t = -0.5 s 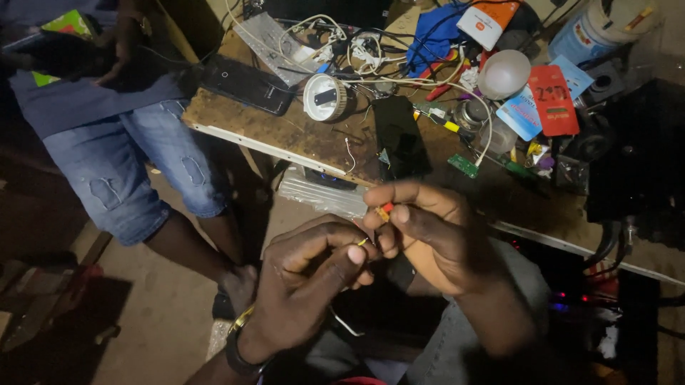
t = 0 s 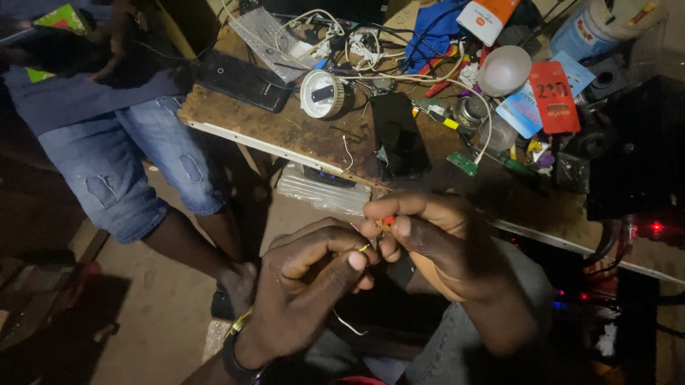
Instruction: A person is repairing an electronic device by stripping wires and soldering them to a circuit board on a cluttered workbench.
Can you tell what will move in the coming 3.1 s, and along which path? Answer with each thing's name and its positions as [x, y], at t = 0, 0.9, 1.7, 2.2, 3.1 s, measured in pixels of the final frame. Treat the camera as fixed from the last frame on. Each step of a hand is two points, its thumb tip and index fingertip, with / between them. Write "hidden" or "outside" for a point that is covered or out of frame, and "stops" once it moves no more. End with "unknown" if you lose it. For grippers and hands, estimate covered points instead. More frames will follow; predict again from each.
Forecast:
thin white wire with yellow end: [364, 248] [361, 251] [357, 271] [361, 266] [364, 256]
left hand: [362, 258]/[374, 262] [359, 255]/[371, 268] [355, 267]/[370, 292] [357, 263]/[372, 287] [362, 254]/[377, 275]

